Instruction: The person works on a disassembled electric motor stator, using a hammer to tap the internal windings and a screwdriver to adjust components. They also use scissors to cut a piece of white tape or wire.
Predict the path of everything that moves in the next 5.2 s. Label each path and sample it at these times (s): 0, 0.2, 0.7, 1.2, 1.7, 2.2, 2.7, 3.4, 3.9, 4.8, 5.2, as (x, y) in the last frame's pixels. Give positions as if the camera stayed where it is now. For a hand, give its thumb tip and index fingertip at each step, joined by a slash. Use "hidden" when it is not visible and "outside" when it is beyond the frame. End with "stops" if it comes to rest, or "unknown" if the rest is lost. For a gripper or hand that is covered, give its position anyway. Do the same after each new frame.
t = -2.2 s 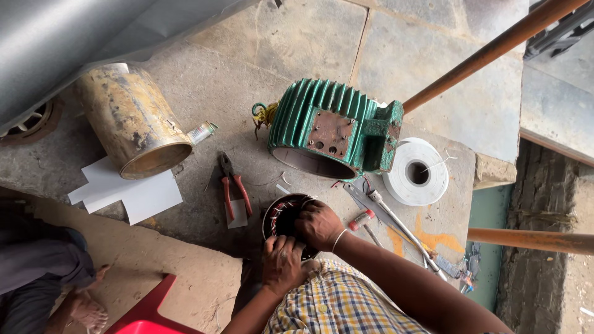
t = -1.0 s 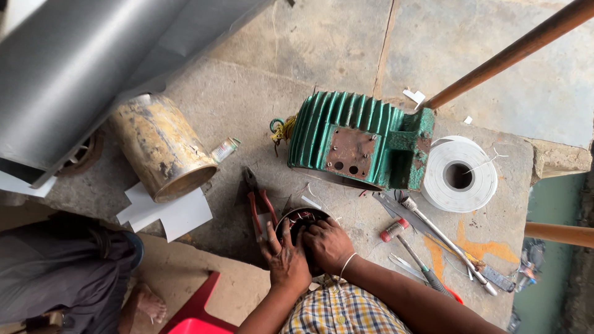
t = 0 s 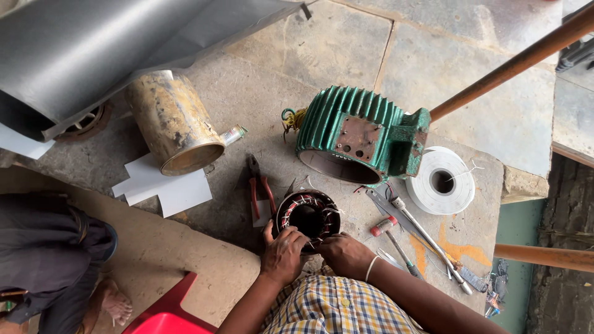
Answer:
white binding string: (310, 245) (312, 243) (314, 240) (314, 244) (326, 251) (327, 241) hidden hidden hidden hidden hidden
left hand: (297, 247)/(305, 239) (306, 250)/(308, 240) (300, 242)/(312, 240) (312, 241)/(310, 242) (318, 242)/(311, 243) (319, 244)/(308, 247) (312, 234)/(307, 237) (317, 242)/(307, 242) (310, 241)/(303, 238) (299, 240)/(296, 236) (317, 256)/(306, 234)
right hand: (323, 256)/(314, 251) (319, 255)/(314, 250) (326, 243)/(319, 239) (329, 255)/(314, 248) (347, 258)/(339, 255) (323, 232)/(328, 231) (320, 234)/(319, 224) (319, 223)/(311, 215) (310, 220)/(307, 212) (307, 229)/(304, 224) (308, 229)/(308, 222)

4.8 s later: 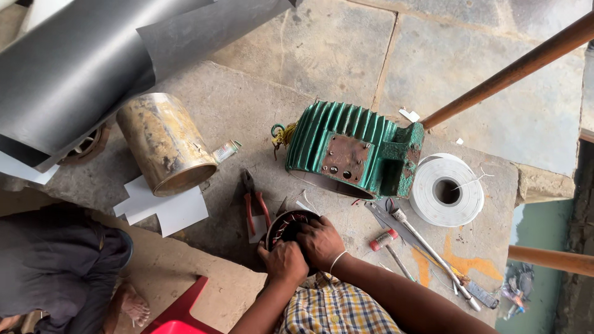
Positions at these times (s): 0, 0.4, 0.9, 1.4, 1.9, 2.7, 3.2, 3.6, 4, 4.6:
round motor stator with copper windings: (296, 240) (298, 237) (300, 230) (298, 227) stops
white binding string: hidden hidden hidden (306, 255) hidden hidden (308, 231) (317, 229) hidden hidden
left hand: (297, 257)/(294, 252) (316, 275)/(304, 251) (306, 265)/(303, 252) (304, 250)/(299, 253) (306, 247)/(301, 252) (310, 245)/(302, 246) (309, 243)/(301, 243) (309, 246)/(301, 252) (308, 244)/(305, 246) (307, 239)/(304, 245)
right hand: (304, 247)/(301, 241) (304, 248)/(304, 240) (320, 274)/(311, 262) (313, 272)/(309, 264) (306, 229)/(311, 229) (310, 237)/(318, 237) (307, 239)/(315, 231) (319, 209)/(320, 207) (310, 232)/(310, 227) (299, 227)/(291, 217)

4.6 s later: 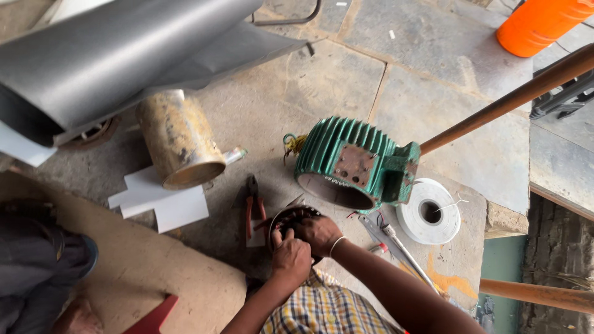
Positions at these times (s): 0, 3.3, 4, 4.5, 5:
white binding string: hidden hidden (295, 260) (319, 260) (316, 267)
left hand: (304, 250)/(300, 256) (289, 235)/(287, 238) (291, 261)/(290, 257) stops
right hand: (299, 236)/(292, 227) (285, 245)/(287, 233) (306, 272)/(296, 266) (309, 283)/(307, 283) (333, 285)/(326, 278)

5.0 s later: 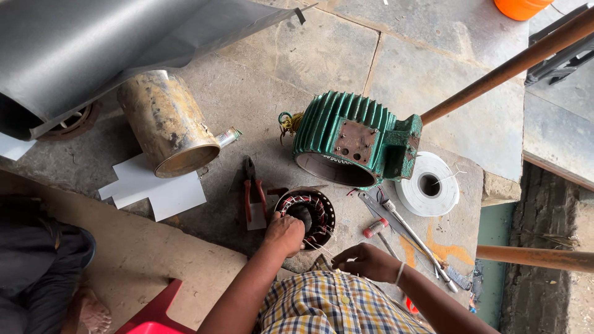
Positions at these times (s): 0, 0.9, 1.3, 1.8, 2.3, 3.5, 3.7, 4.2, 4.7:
white binding string: (321, 250) (327, 240) (320, 236) hidden hidden hidden hidden hidden hidden
left hand: (297, 242)/(295, 240) (305, 247)/(295, 244) (305, 242)/(292, 242) (304, 240)/(295, 238) (307, 241)/(295, 239) (309, 242)/(296, 237) (310, 242)/(296, 236) (306, 240)/(294, 242) (303, 241)/(292, 243)
right hand: (339, 266)/(331, 260) (316, 263)/(308, 261) (328, 228)/(327, 226) (309, 240)/(313, 226) (312, 228)/(317, 226) (312, 217)/(296, 213) (318, 221)/(310, 219) (310, 226)/(303, 216) (301, 213)/(291, 209)

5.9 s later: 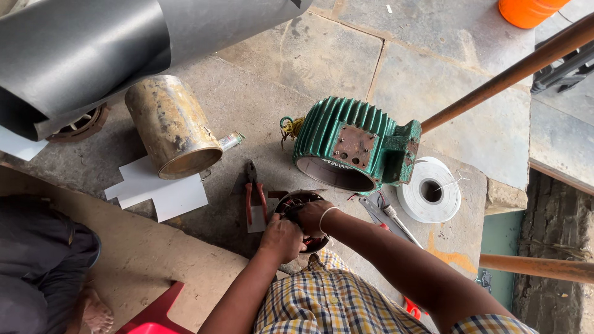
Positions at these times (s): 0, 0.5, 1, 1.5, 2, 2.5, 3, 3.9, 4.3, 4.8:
round motor stator with copper windings: (303, 222) (300, 224) (294, 226) (292, 228) (296, 226) (304, 222) stops
white binding string: hidden hidden hidden hidden hidden (313, 242) (325, 254) (323, 229) (322, 219) hidden
left hand: (304, 246)/(290, 245) (294, 239)/(291, 244) (286, 239)/(286, 236) (284, 242)/(285, 242) (292, 244)/(289, 244) (306, 242)/(301, 244) (315, 243)/(301, 241) stops
right hand: (310, 234)/(307, 225) (303, 230)/(297, 220) (298, 228)/(294, 220) (297, 230)/(293, 224) (302, 233)/(297, 222) (322, 249)/(312, 245) (343, 267)/(333, 261) (319, 235)/(323, 231) (331, 195)/(332, 193) (316, 225)/(314, 223)

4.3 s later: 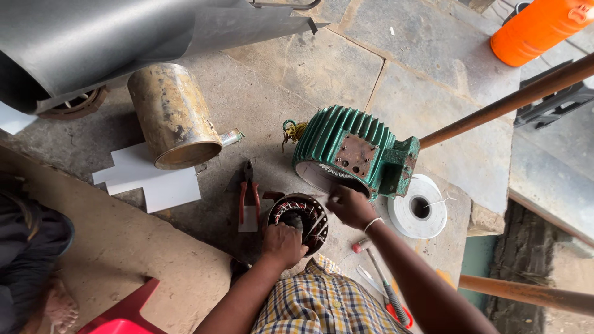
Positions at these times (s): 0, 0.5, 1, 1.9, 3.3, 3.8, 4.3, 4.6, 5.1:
round motor stator with copper windings: (298, 225) (296, 223) (294, 227) (284, 232) (291, 225) stops
white binding string: (315, 225) hidden hidden hidden (297, 254) (301, 235) (305, 214) hidden hidden
left hand: (306, 248)/(291, 243) (307, 248)/(292, 243) (304, 250)/(292, 245) (285, 250)/(282, 246) (296, 251)/(287, 251) stops
right hand: (326, 203)/(327, 201) (307, 231)/(305, 229) (301, 231)/(296, 226) (294, 241)/(290, 232) (311, 265)/(299, 259) (299, 244)/(308, 240) (323, 177)/(329, 177) (300, 220)/(290, 226) (297, 231)/(296, 231)

